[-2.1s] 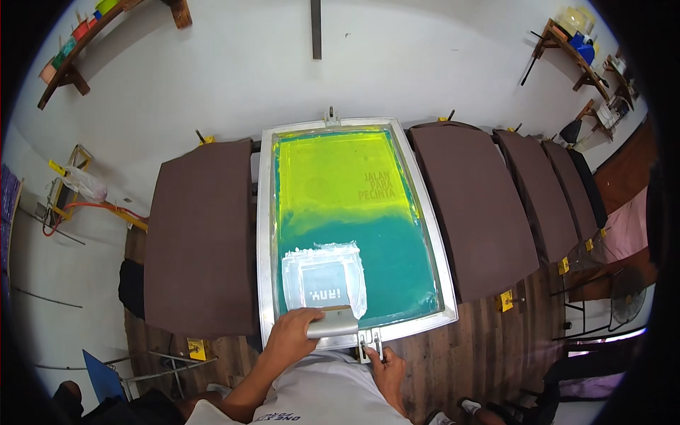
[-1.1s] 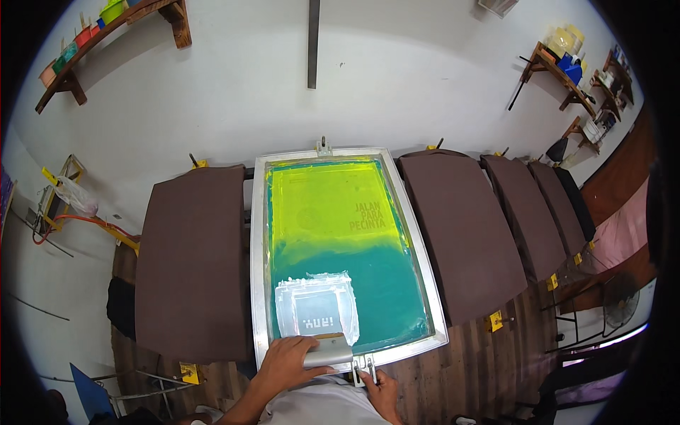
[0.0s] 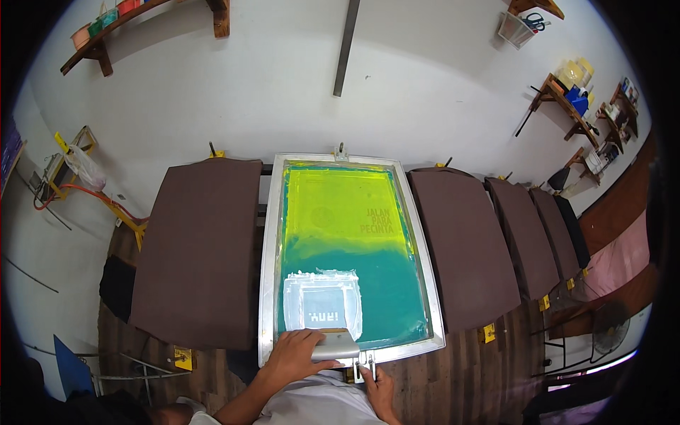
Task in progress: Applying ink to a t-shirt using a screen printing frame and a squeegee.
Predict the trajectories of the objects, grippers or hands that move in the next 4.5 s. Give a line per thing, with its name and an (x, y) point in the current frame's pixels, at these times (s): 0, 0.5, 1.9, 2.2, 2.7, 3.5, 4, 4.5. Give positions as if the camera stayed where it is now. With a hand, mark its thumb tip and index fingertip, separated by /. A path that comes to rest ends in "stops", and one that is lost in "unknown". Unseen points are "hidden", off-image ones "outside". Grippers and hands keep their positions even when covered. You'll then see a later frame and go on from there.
squeegee with aluminium handle and yellow blade: (333, 344) (331, 345) (324, 323) (324, 326) (322, 324) (303, 326) (327, 293) (333, 332)
left hand: (339, 365)/(321, 339) (339, 366)/(321, 340) (323, 334)/(321, 322) (310, 346)/(320, 324) (307, 341)/(319, 321) (290, 334)/(300, 316) (314, 301)/(325, 290) (319, 338)/(332, 325)
right hand: (364, 369)/(366, 376) (363, 369)/(368, 376) (341, 331)/(335, 322) (339, 339)/(330, 322) (337, 338)/(330, 320) (318, 332)/(312, 317) (344, 300)/(337, 292) (350, 340)/(343, 326)

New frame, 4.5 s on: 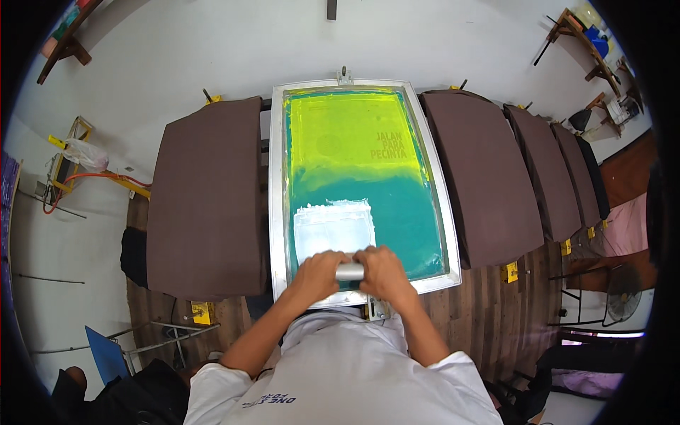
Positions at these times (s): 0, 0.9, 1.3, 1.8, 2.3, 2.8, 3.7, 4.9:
squeegee with aluminium handle and yellow blade: (348, 270) (334, 281) (331, 255) (330, 246) (339, 289) (332, 257) (337, 282) (336, 269)
left hand: (333, 277)/(347, 262) (317, 290)/(332, 268) (315, 266)/(328, 246) (316, 253)/(327, 235) (322, 298)/(335, 278) (316, 268)/(329, 246) (317, 301)/(330, 276) (316, 292)/(330, 262)
right hand: (366, 278)/(359, 262) (355, 290)/(342, 271) (348, 265)/(339, 245) (347, 251)/(338, 238) (358, 298)/(344, 279) (349, 263)/(339, 247) (354, 300)/(342, 278) (355, 287)/(343, 264)

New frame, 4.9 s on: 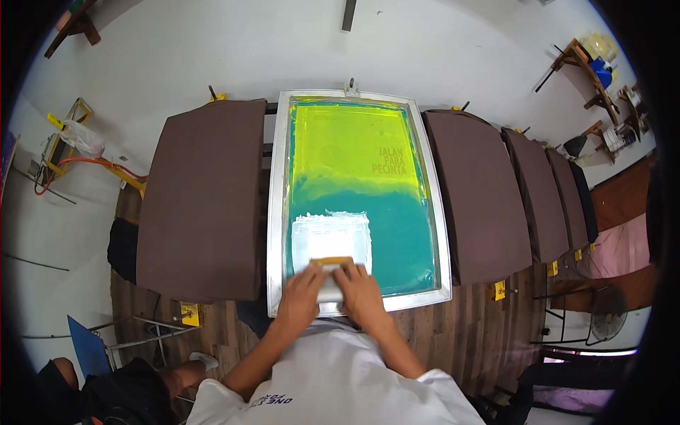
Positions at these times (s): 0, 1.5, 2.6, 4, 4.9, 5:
squeegee with aluminium handle and yellow blade: (330, 278) (326, 265) (328, 278) (334, 298) (331, 244) (331, 252)
left hand: (309, 300)/(326, 271) (308, 282)/(324, 256) (309, 301)/(324, 272) (317, 318)/(330, 293) (310, 251)/(327, 233) (311, 258)/(327, 239)
right hand: (348, 297)/(338, 274) (339, 276)/(332, 258) (339, 291)/(332, 272) (350, 312)/(339, 290) (346, 253)/(337, 235) (347, 259)/(338, 241)

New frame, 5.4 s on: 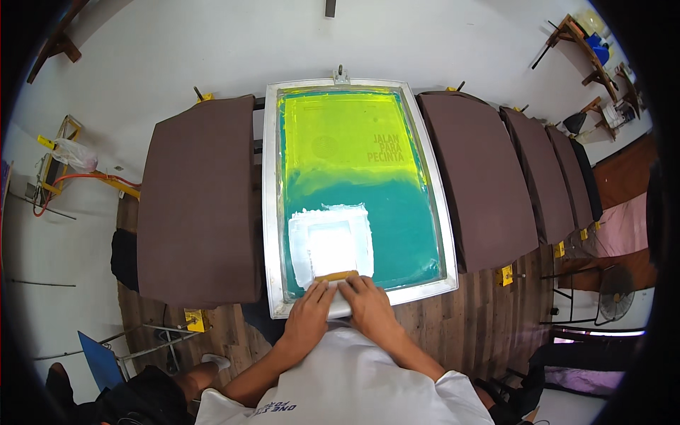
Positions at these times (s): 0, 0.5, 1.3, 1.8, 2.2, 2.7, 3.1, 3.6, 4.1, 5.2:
squeegee with aluminium handle and yellow blade: (338, 293) (330, 254) (334, 264) (330, 256) (331, 294) (330, 270) (328, 272) (328, 282) (330, 295) (329, 259)
left hand: (321, 308)/(333, 285) (310, 262)/(323, 245) (316, 279)/(329, 262) (311, 263)/(324, 246) (316, 319)/(327, 291) (310, 292)/(325, 265) (309, 295)/(324, 269) (306, 308)/(322, 278) (307, 320)/(326, 291) (311, 269)/(328, 246)
right hand: (354, 305)/(343, 285) (347, 261)/(337, 247) (352, 279)/(341, 257) (349, 263)/(335, 245) (346, 307)/(335, 285) (345, 283)/(333, 261) (343, 285)/(332, 265) (340, 293)/(334, 274) (342, 307)/(334, 288) (344, 270)/(338, 251)

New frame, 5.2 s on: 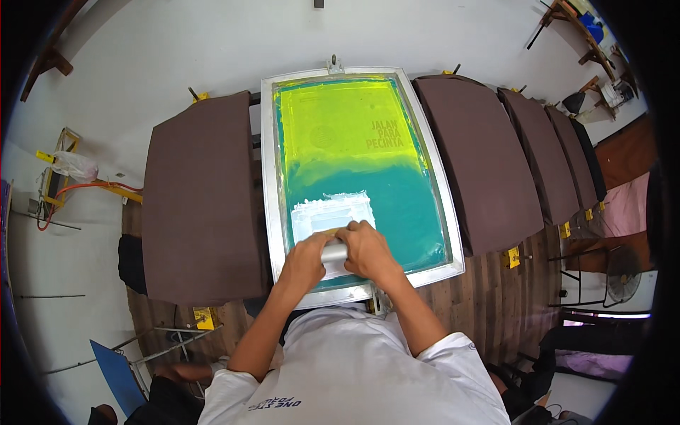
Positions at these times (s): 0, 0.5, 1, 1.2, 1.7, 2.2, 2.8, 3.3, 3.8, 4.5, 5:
squeegee with aluminium handle and yellow blade: (334, 249) (335, 260) (346, 285) (347, 266) (341, 249) (346, 249) (350, 264) (342, 235) (350, 285) (343, 287) (336, 263)
left hand: (316, 260)/(332, 236) (319, 271)/(335, 254) (328, 305)/(341, 279) (328, 274)/(341, 255) (326, 257)/(334, 237) (330, 259)/(339, 246) (330, 272)/(341, 258) (322, 246)/(335, 225) (331, 294)/(345, 272) (323, 305)/(338, 277) (320, 280)/(331, 254)
right hand: (349, 259)/(342, 240) (355, 264)/(346, 253) (366, 300)/(351, 275) (368, 271)/(350, 254) (359, 254)/(346, 236) (364, 253)/(349, 239) (368, 270)/(350, 253) (356, 241)/(346, 223) (369, 295)/(353, 273) (361, 297)/(347, 275) (353, 275)/(344, 255)

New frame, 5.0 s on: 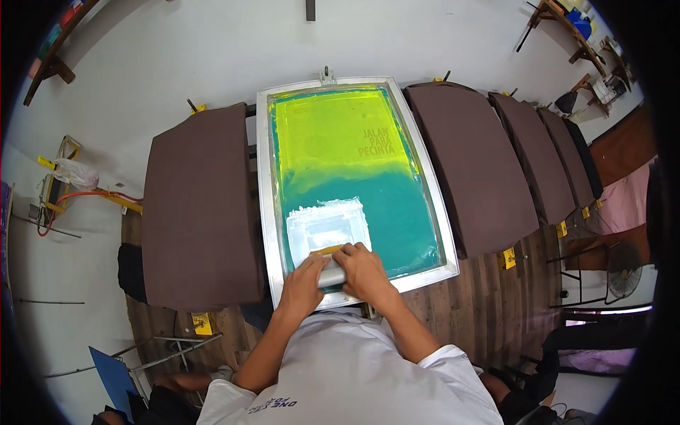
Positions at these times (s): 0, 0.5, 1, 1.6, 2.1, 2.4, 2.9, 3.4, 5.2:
squeegee with aluminium handle and yellow blade: (330, 269) (327, 258) (329, 257) (318, 252) (332, 267) (335, 267) (315, 225) (329, 274) (336, 269)
left hand: (315, 285)/(326, 259) (312, 269)/(328, 250) (307, 277)/(326, 250) (300, 268)/(314, 241) (320, 279)/(331, 259) (316, 283)/(333, 258) (295, 237)/(313, 222) (312, 288)/(322, 267) (319, 286)/(332, 260)
right hand: (348, 280)/(338, 260) (348, 262)/(340, 251) (336, 264)/(338, 250) (340, 262)/(322, 238) (350, 287)/(337, 258) (353, 282)/(339, 257) (337, 234)/(325, 219) (348, 279)/(335, 264) (354, 284)/(339, 258)

